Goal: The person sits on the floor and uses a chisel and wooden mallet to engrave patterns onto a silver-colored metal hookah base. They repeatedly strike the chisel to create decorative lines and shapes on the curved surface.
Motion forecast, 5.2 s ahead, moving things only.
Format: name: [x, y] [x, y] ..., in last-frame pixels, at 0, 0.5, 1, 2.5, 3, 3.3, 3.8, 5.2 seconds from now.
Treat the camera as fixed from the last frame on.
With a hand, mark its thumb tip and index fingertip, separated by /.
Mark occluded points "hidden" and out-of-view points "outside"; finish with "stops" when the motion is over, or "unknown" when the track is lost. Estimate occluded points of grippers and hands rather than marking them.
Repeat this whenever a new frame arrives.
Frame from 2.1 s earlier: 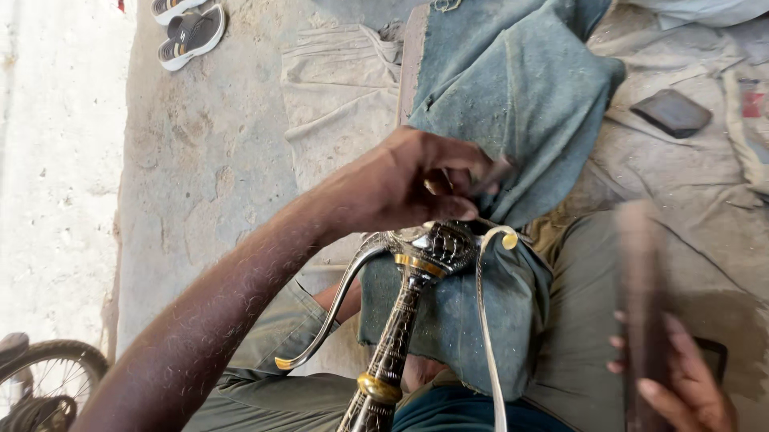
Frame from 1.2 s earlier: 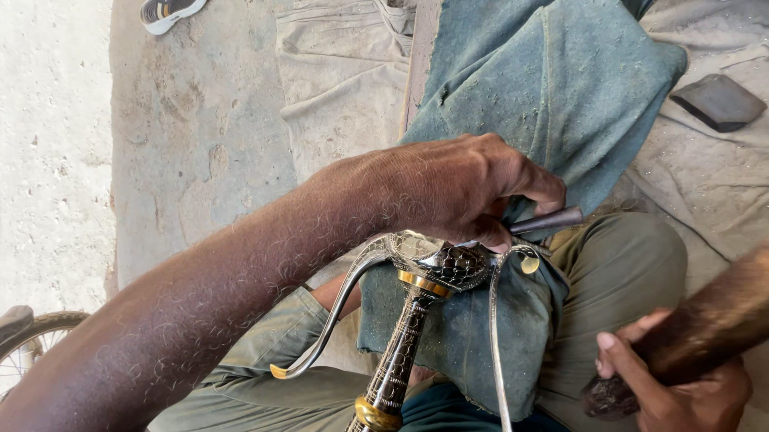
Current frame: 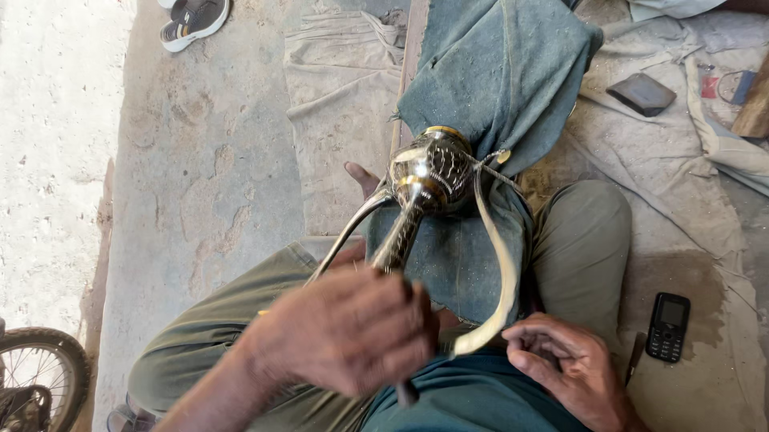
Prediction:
engraved silver metal vessel with spout and handle: [415, 206] [436, 187] [430, 211] [413, 210] stops
small steel chisel: [402, 384] [344, 228] [392, 303] [485, 179] [479, 184] [474, 185] [463, 184] [467, 178]
flat wooden mallet stick: [530, 300] [530, 300] hidden [666, 239] [572, 196] [580, 188] [539, 187] [530, 169]
left hand: [433, 366]/[423, 327] [370, 187]/[377, 190] [392, 323]/[412, 301] [460, 195]/[486, 164] [454, 197]/[476, 170] [453, 206]/[475, 170] [454, 200]/[469, 171] [449, 197]/[465, 160]
right hand: [519, 352]/[510, 332] [479, 320]/[434, 309] [522, 297]/[499, 287] [587, 289]/[605, 286] [577, 245]/[599, 207] [578, 240]/[603, 202] [569, 242]/[587, 198] [578, 217]/[582, 177]

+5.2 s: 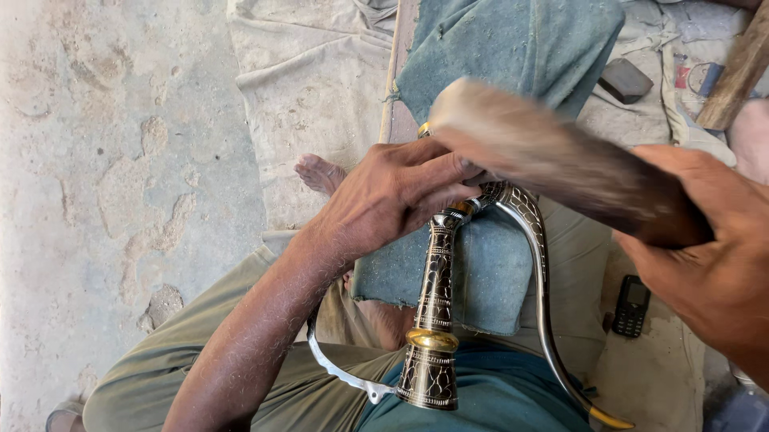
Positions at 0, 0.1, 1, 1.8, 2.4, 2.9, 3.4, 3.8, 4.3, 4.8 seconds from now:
small steel chisel: [492, 175] [492, 175] hidden hidden hidden [438, 168] [492, 184] [482, 197] [493, 194] [469, 197]
flat wooden mallet stick: [571, 166] [600, 156] [568, 156] [556, 163] [558, 170] [560, 176] [722, 149] [564, 192] [615, 146] [552, 187]
left hand: [472, 201]/[493, 155] [470, 203]/[491, 155] [472, 201]/[481, 168] [468, 200]/[475, 168] [467, 201]/[476, 172] [456, 202]/[449, 181] [479, 215]/[491, 175] [481, 221]/[498, 182] [477, 219]/[491, 178] [477, 218]/[488, 185]
right hand: [621, 221]/[632, 176] [620, 219]/[636, 176] [628, 218]/[629, 167] [628, 219]/[625, 169] [644, 219]/[639, 171] [611, 227]/[641, 203] [618, 271]/[658, 217] [615, 252]/[641, 210] [610, 249]/[641, 198] [612, 248]/[626, 193]

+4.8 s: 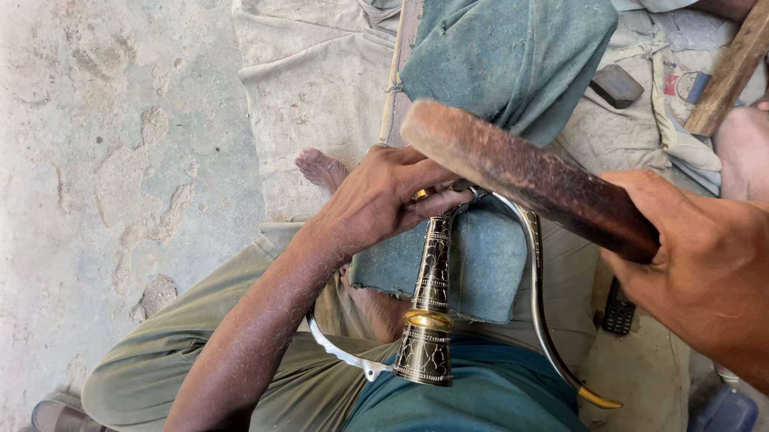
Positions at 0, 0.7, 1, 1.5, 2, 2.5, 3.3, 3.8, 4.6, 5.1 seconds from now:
engraved silver metal vessel with spout and handle: [441, 220] [441, 220] [441, 220] [427, 191] [449, 164] [488, 193] [510, 312] [438, 317] [447, 305] [438, 296]
small steel chisel: [457, 185] [459, 181] [381, 200] [291, 240] [347, 253] [322, 238] [350, 102] [318, 278] [337, 279] [329, 260]
flat wooden mallet stick: [535, 180] [532, 159] [597, 141] [535, 315] hidden hidden hidden hidden hidden hidden
white rope: [462, 140] [462, 140] [462, 140] [462, 140] [462, 140] [422, 143] [449, 95] [410, 92] stops
left hand: [463, 205]/[474, 173] [456, 204]/[454, 178] [422, 215]/[412, 193] [314, 238]/[307, 219] [377, 248]/[374, 219] [353, 223]/[361, 204] [359, 99]/[362, 93] [344, 270]/[348, 265] [366, 268]/[353, 260] [359, 264]/[343, 256]
right hand: [589, 236]/[601, 184] [576, 235]/[598, 178] [593, 247]/[632, 197] [607, 320]/[601, 298] [497, 296]/[496, 234] [517, 314]/[527, 229] [616, 375]/[566, 305] [537, 322]/[495, 277] [597, 223]/[575, 215] [574, 225]/[569, 204]

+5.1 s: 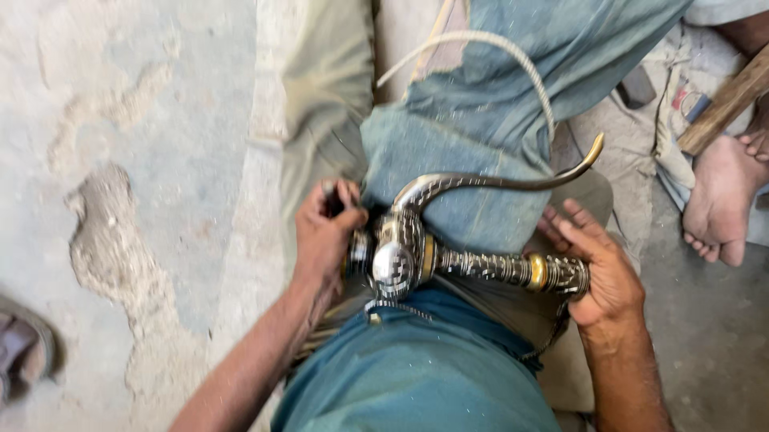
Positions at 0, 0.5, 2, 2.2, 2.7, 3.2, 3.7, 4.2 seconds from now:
engraved silver metal vessel with spout and handle: [442, 260] [450, 244] stops
small steel chisel: [333, 202] [337, 164] [464, 188] [463, 191] [464, 192] [464, 193] [466, 184] [461, 186]
flat wooden mallet stick: hidden hidden [591, 261] [580, 275] [550, 282] [588, 272] [568, 267] [560, 268]
left hand: [361, 214]/[349, 201] [351, 168]/[359, 147] [449, 204]/[482, 171] [454, 207]/[485, 175] [450, 209]/[481, 177] [447, 211]/[485, 182] [457, 203]/[487, 171] [451, 203]/[479, 173]
right hand: [568, 227]/[567, 207] [536, 178]/[537, 164] [543, 320]/[564, 284] [534, 330]/[560, 296] [545, 338]/[569, 305] [543, 335]/[566, 309] [545, 315]/[569, 290] [552, 313]/[573, 287]

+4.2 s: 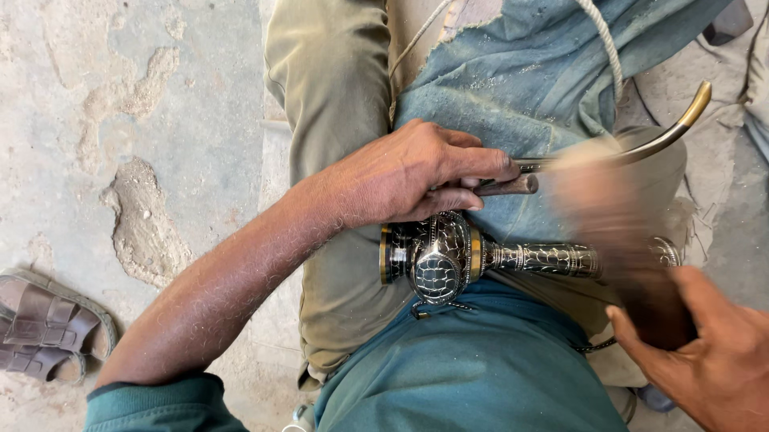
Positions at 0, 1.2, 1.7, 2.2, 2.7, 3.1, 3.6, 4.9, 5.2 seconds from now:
small steel chisel: [495, 188] [483, 189] [639, 98] outside outside [764, 71] outside [759, 131] [758, 133]
flat wooden mallet stick: [625, 258] [721, 329] [763, 261] outside outside outside outside outside outside
left hand: [483, 210]/[519, 172] [472, 213]/[486, 182] [609, 152]/[663, 81] [728, 118]/outside [726, 116]/outside [724, 117]/outside [732, 126]/outside [717, 153]/outside [717, 159]/outside
right hand: [610, 310]/[641, 281] [615, 306]/[642, 306] [675, 315]/[708, 263] outside outside outside outside outside outside

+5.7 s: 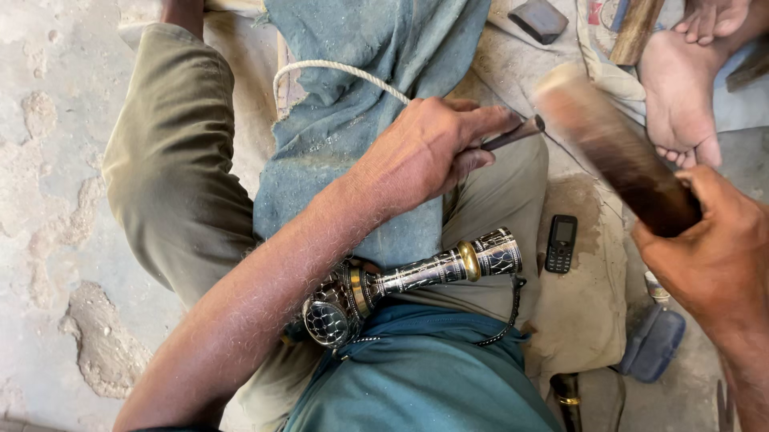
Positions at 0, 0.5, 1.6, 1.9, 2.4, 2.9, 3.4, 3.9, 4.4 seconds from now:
small steel chisel: [506, 137] [497, 139] [495, 150] [496, 155] [485, 160] [478, 157] [481, 168] [479, 160] [476, 169]
flat wooden mallet stick: [619, 156] [708, 156] [597, 154] [668, 144] [597, 175] [684, 194] [570, 169] [644, 163] [601, 186]
left hand: [493, 160]/[519, 114] [487, 162]/[508, 112] [485, 174]/[508, 124] [484, 176]/[511, 126] [480, 181]/[510, 129] [465, 183]/[492, 133] [467, 190]/[502, 148] [468, 181]/[496, 131] [461, 190]/[494, 149]
right hand: [636, 217]/[654, 192] [634, 199]/[652, 174] [604, 211]/[629, 197] [596, 215]/[618, 201] [605, 225]/[630, 219] [599, 212]/[621, 210] [570, 217]/[589, 206] [583, 226]/[604, 217] [589, 231]/[609, 223]

